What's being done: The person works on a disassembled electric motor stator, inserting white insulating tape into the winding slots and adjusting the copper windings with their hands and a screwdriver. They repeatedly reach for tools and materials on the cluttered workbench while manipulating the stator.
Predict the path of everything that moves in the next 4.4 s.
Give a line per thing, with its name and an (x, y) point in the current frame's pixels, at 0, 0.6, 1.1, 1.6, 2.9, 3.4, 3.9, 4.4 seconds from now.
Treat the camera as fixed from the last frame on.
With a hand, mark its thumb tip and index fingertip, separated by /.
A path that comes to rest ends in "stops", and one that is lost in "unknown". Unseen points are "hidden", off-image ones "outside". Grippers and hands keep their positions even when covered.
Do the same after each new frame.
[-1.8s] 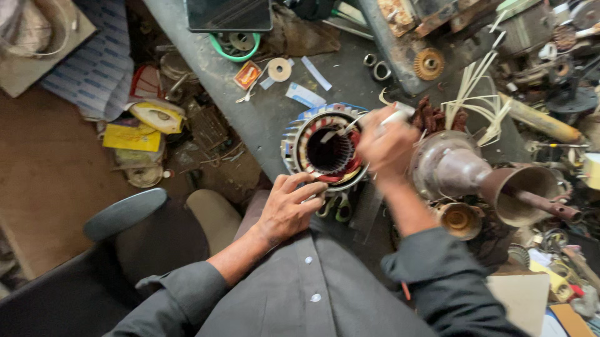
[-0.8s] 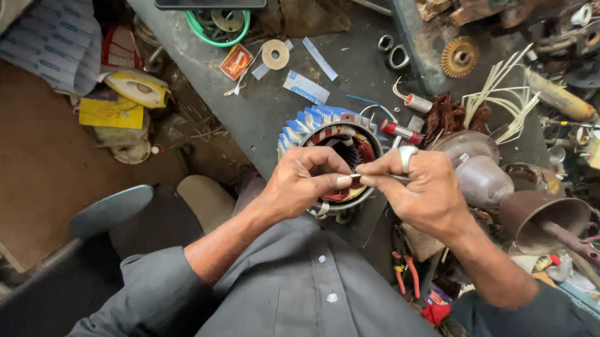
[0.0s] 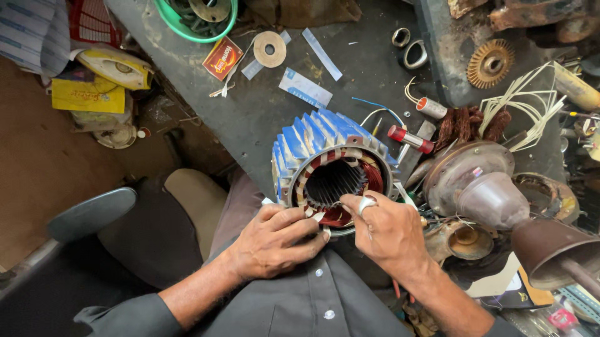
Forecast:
thin white insulating tape strip: (336, 203) (332, 202) (324, 205) (324, 202) hidden hidden hidden hidden
left hand: (305, 252)/(326, 239) (305, 251)/(323, 238) (307, 249)/(321, 236) (306, 245)/(319, 237) (306, 248)/(319, 249) (298, 244)/(313, 244) (304, 249)/(310, 251) (304, 254)/(311, 256)
right hand: (350, 206)/(345, 197) (343, 202)/(338, 195) (340, 210)/(331, 200) (334, 194)/(333, 191) (339, 198)/(334, 188) (338, 207)/(333, 202) (335, 205)/(334, 195) (350, 182)/(355, 183)

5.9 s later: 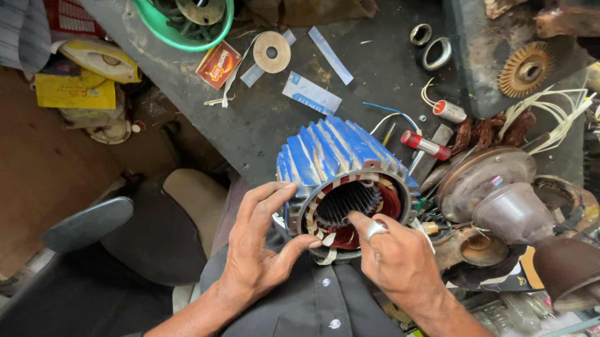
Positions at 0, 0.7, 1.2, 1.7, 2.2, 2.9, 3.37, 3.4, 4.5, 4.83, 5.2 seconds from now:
thin white insulating tape strip: (345, 221) (339, 220) (341, 217) hidden hidden hidden hidden hidden (340, 267) (341, 258) (341, 270)
left hand: (317, 244)/(289, 187) (316, 238)/(292, 182) (314, 237)/(288, 183) (311, 237)/(285, 184) (311, 239)/(283, 184) (309, 238)/(284, 185) (310, 238)/(285, 185) (310, 238)/(285, 185) (325, 266)/(327, 246) (336, 258)/(325, 244) (332, 262)/(321, 256)
right hand: (361, 231)/(352, 213) (356, 229)/(348, 214) (353, 214)/(349, 207) (358, 214)/(353, 206) (355, 217)/(345, 209) (356, 219)/(349, 211) (352, 219)/(357, 213) (353, 216)/(357, 211) (354, 284)/(353, 273) (349, 268)/(350, 255) (351, 279)/(358, 272)

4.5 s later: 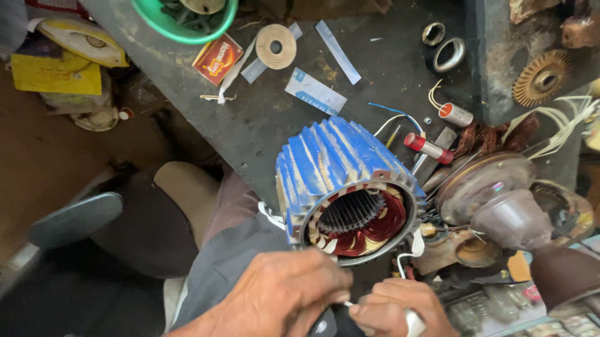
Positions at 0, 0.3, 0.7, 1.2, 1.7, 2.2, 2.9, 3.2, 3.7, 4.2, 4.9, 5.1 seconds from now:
thin white insulating tape strip: (348, 304) (348, 292) (344, 300) (353, 239) (350, 233) hidden hidden hidden (387, 250) (389, 254) (384, 255) (382, 255)
left hand: (334, 306)/(337, 284) (345, 296)/(335, 281) (338, 297)/(327, 290) (327, 286)/(327, 263) (315, 277)/(321, 271) (316, 273)/(319, 268) (316, 273)/(319, 274) (323, 280)/(323, 273) (350, 258)/(355, 240) (364, 264)/(367, 253) (357, 255)/(358, 247) (357, 250)/(356, 244)
right hand: (359, 319)/(360, 308) (352, 298)/(355, 286) (351, 307)/(359, 300) (365, 253)/(363, 239) (359, 243)/(358, 236) (353, 240)/(353, 234) (357, 233)/(354, 228) (357, 238)/(357, 229) (460, 293)/(468, 282) outside/(368, 328) (385, 325)/(390, 314) (384, 323)/(389, 312)

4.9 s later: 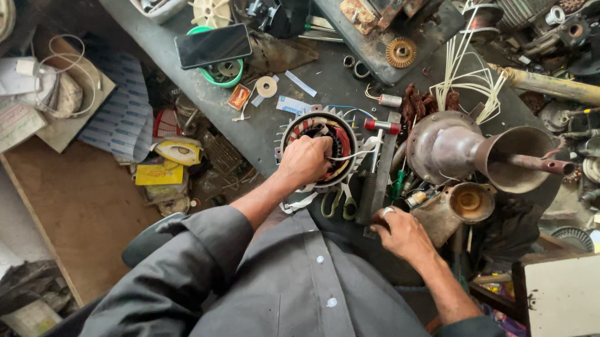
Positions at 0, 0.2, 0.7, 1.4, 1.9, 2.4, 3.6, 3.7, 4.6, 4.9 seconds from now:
thin white insulating tape strip: (343, 158) (343, 160) (337, 162) (340, 153) (341, 147) (338, 136) (336, 137) (337, 139) (333, 134) (333, 134)
green-handled screwdriver: (399, 182) (399, 182) (399, 182) (399, 182) (399, 182) (399, 182) (403, 164) (402, 162) (377, 167) (366, 163)
left hand: (326, 164)/(325, 157) (326, 161)/(324, 156) (317, 160)/(322, 159) (316, 164)/(314, 162) (320, 156)/(316, 157) (321, 157)/(318, 156) (319, 164)/(310, 159) (315, 160)/(314, 157) (318, 177)/(320, 158) (322, 166)/(318, 158)
right hand: (375, 229)/(378, 221) (373, 226)/(376, 219) (377, 227)/(379, 220) (378, 227)/(380, 220) (379, 229)/(380, 221) (379, 229)/(381, 222) (396, 184)/(395, 170) (392, 180)/(393, 169) (375, 175)/(384, 160) (364, 174)/(361, 159)

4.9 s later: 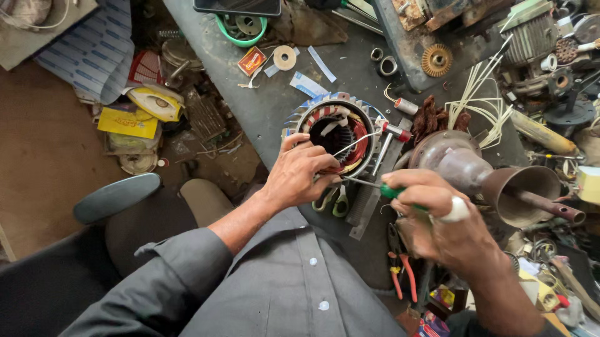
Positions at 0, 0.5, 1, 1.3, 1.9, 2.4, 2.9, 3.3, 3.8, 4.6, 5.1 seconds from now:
green-handled screwdriver: (386, 190) (339, 180) (335, 170) (332, 164) (326, 152) (382, 209) (385, 204) (442, 223) (385, 216) hidden hidden
left hand: (336, 179)/(335, 170) (325, 166)/(328, 168) (328, 176)/(332, 151) (331, 172)/(332, 154) (317, 170)/(330, 155) (320, 171)/(338, 145) (318, 173)/(337, 144) (325, 162)/(324, 153) (320, 160)/(318, 158) (329, 149)/(321, 137) (347, 151)/(345, 139)
right hand: (396, 209)/(407, 197) (370, 200)/(355, 189) (336, 190)/(295, 178) (332, 202)/(308, 195) (321, 154)/(308, 134) (375, 217)/(389, 212) (394, 217)/(411, 218) (440, 214)/(455, 197) (378, 217)/(392, 194) (345, 142)/(340, 126) (371, 152)/(372, 152)

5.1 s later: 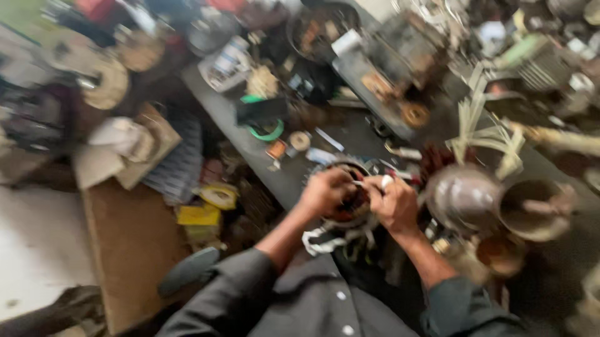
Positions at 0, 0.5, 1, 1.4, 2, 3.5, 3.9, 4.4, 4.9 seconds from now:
thin white insulating tape strip: (360, 183) (362, 214) (347, 229) (347, 224) (344, 216) (337, 189) (338, 191) (335, 190) (340, 192)
left hand: (352, 189)/(350, 181) (354, 221)/(356, 218) (338, 231)/(343, 232) (336, 225)/(338, 234) (336, 214)/(334, 211) (327, 206)/(319, 188) (329, 194)/(322, 187) (329, 184)/(321, 182) (321, 198)/(311, 179)
right hand: (367, 185)/(369, 185) (374, 224)/(371, 212) (355, 226)/(354, 223) (354, 223)/(354, 218) (354, 221)/(355, 215) (347, 188)/(339, 179) (349, 186)/(350, 186) (351, 192)/(349, 193) (347, 188)/(347, 184)

